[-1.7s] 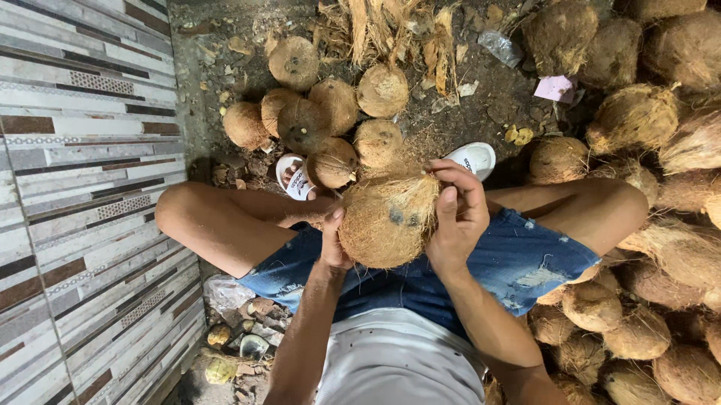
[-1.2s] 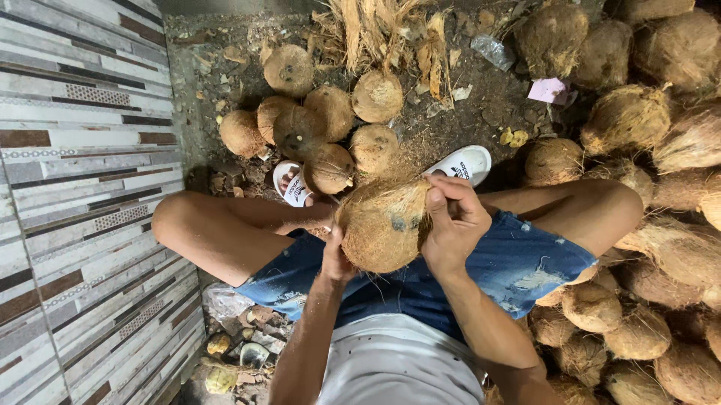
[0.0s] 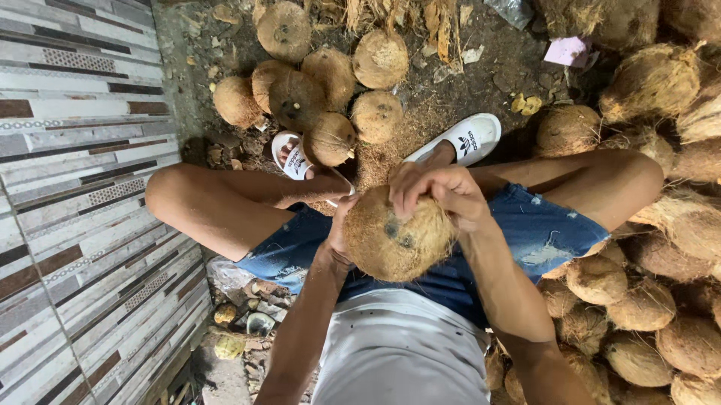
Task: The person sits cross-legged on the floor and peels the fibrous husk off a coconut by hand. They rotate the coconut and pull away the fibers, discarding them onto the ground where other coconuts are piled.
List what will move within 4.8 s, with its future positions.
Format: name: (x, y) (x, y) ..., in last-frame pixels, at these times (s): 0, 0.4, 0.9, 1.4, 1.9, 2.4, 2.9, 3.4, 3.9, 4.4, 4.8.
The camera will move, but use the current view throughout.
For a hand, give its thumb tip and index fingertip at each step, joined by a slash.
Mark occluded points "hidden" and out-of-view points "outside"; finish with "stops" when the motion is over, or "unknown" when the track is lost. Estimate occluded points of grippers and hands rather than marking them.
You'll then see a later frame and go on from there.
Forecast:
brown coconut with pointed fibrous tuft: (395, 234) (388, 224) (387, 215) (384, 209) (379, 206) (381, 204) (380, 202) (393, 185) stops
left hand: (373, 205)/(389, 205) (364, 202)/(370, 192) (346, 197)/(352, 184) (353, 194)/(351, 180) (334, 192)/(348, 179) (337, 190)/(350, 172) (329, 204)/(347, 174) (347, 179)/(387, 174) (348, 178)/(362, 165) (351, 184)/(364, 167) (336, 181)/(356, 162)
right hand: (438, 195)/(408, 215) (457, 201)/(427, 175) (425, 199)/(437, 187) (438, 178)/(435, 175) (435, 164)/(428, 168) (433, 171)/(426, 159) (461, 168)/(440, 178) (406, 231)/(386, 234) (406, 272)/(402, 224) (437, 209)/(417, 218) (456, 197)/(439, 213)

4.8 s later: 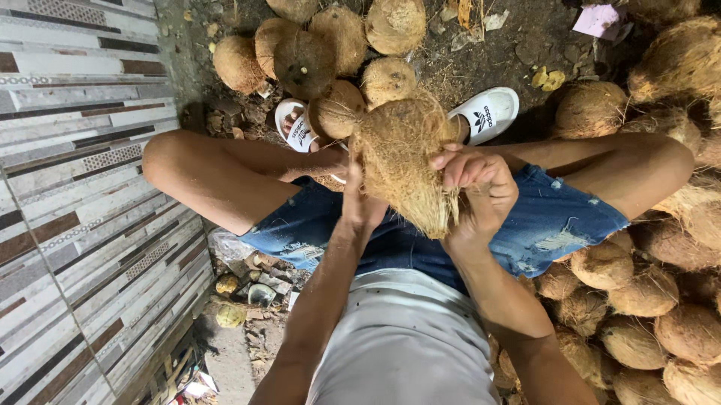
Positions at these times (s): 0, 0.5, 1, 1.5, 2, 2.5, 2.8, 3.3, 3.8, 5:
brown coconut with pointed fibrous tuft: (406, 160) (397, 178) (390, 181) (395, 186) (393, 190) (396, 183) (383, 190) (395, 193) (404, 190) (392, 188)
left hand: (349, 154)/(369, 135) (358, 151)/(364, 136) (359, 150)/(379, 141) (345, 153)/(387, 148) (350, 159)/(382, 153) (382, 155)/(381, 136) (362, 154)/(370, 139) (365, 160)/(380, 148) (364, 155)/(385, 146) (356, 151)/(381, 151)
right hand: (483, 177)/(461, 193) (464, 274)/(426, 219) (420, 278)/(404, 249) (432, 237)/(421, 229) (411, 247)/(403, 234) (455, 197)/(427, 206) (421, 240)/(391, 216) (439, 221)/(417, 225) (470, 194)/(445, 207) (422, 212)/(420, 224)

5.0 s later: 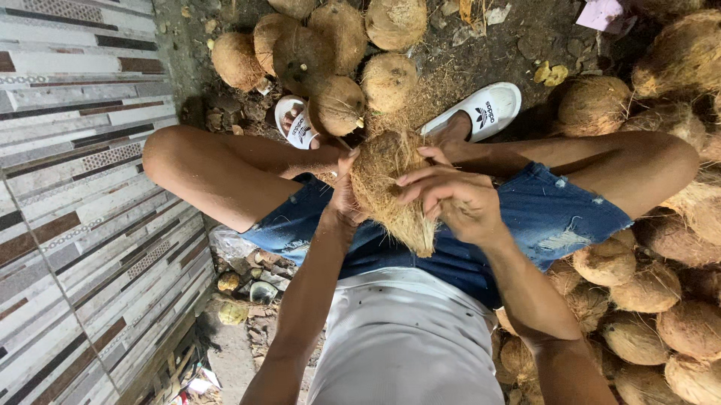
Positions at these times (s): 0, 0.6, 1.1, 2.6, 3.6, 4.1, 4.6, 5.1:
brown coconut with pointed fibrous tuft: (393, 186) (395, 186) (396, 187) (401, 191) (394, 175) (403, 195) (397, 197) (438, 153)
left hand: (356, 148)/(382, 148) (368, 146)/(382, 145) (364, 148)/(388, 149) (366, 155)/(406, 154) (376, 142)/(389, 145) (392, 139)/(403, 154) (410, 118)/(418, 148) (433, 234)/(435, 116)
right hand: (423, 210)/(421, 223) (427, 219)/(421, 206) (423, 221)/(420, 235) (483, 175)/(461, 229) (449, 256)/(412, 229) (481, 205)/(451, 247) (416, 258)/(394, 237) (474, 170)/(465, 169)

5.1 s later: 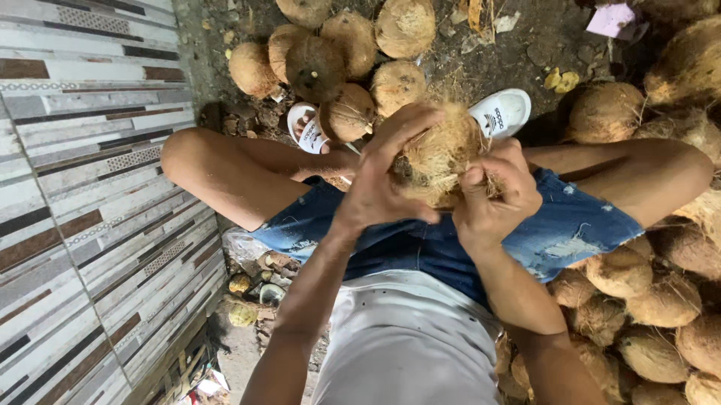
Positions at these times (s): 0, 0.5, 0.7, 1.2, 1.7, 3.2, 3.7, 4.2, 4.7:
brown coconut with pointed fibrous tuft: (437, 155) (422, 177) (419, 177) (427, 176) (438, 165) (426, 171) (422, 183) (421, 178) (410, 158)
left hand: (432, 234)/(434, 120) (401, 141)/(413, 155) (399, 135)/(413, 139) (411, 132)/(428, 133) (446, 135)/(447, 135) (462, 133)/(439, 134) (453, 143)/(434, 147) (462, 115)/(456, 130) (416, 100)/(413, 120)
right hand: (471, 171)/(463, 171) (428, 226)/(422, 194) (446, 219)/(431, 222) (464, 228)/(443, 234) (481, 224)/(455, 234) (510, 212)/(467, 230) (459, 200)/(433, 208) (558, 136)/(520, 172) (426, 153)/(422, 110)

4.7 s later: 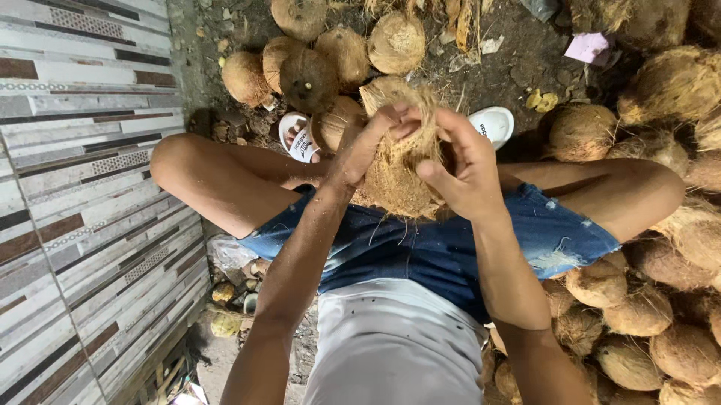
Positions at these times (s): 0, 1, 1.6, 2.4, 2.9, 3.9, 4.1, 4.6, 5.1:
brown coconut with pointed fibrous tuft: (403, 169) (395, 147) (390, 155) (384, 145) (381, 136) (349, 136) (346, 124) (264, 102) (332, 137)
bunch of loose husk fibers: (422, 121) (426, 94) (458, 140) (486, 92) (527, 94) (457, 141) (473, 135) (480, 160) (454, 63)
left hand: (410, 113)/(406, 132) (355, 108)/(355, 106) (365, 105)/(350, 104) (338, 98)/(351, 93) (371, 85)/(380, 81) (322, 81)/(319, 66) (318, 80)/(320, 59) (193, 67)/(225, 59) (281, 109)/(268, 133)
right hand: (421, 164)/(417, 123) (466, 126)/(514, 72) (440, 155)/(433, 157) (461, 119)/(431, 137) (500, 111)/(478, 138) (418, 180)/(409, 179) (428, 167)/(445, 181) (454, 174)/(458, 186) (445, 94)/(457, 60)

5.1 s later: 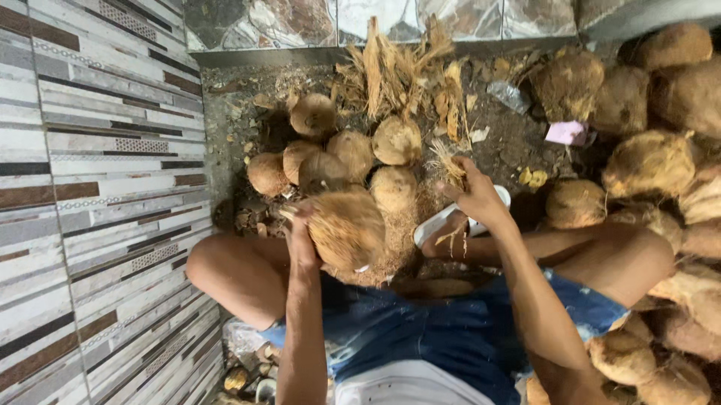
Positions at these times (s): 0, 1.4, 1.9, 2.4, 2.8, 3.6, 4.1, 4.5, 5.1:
brown coconut with pointed fibrous tuft: (345, 230) (382, 237) (394, 261) (436, 273) (432, 257) (395, 286) (423, 287) (413, 299) (410, 301)
bunch of loose husk fibers: (448, 164) (439, 43) (439, 43) (439, 43) (439, 43) hidden hidden hidden hidden
left hand: (302, 212)/(287, 227) (360, 214)/(338, 198) (388, 220)/(360, 215) (408, 303)/(398, 226) (377, 261)/(414, 239) (349, 259)/(395, 263) (395, 317)/(379, 250) (366, 274)/(392, 255) (371, 294)/(387, 261)
right hand: (443, 192)/(451, 164) (391, 93)/(413, 62) (419, 296)/(409, 218) (457, 303)/(450, 225) (462, 298)/(467, 223) (474, 325)/(455, 257) (447, 291)/(455, 262) (450, 316)/(445, 261) (452, 298)/(461, 286)

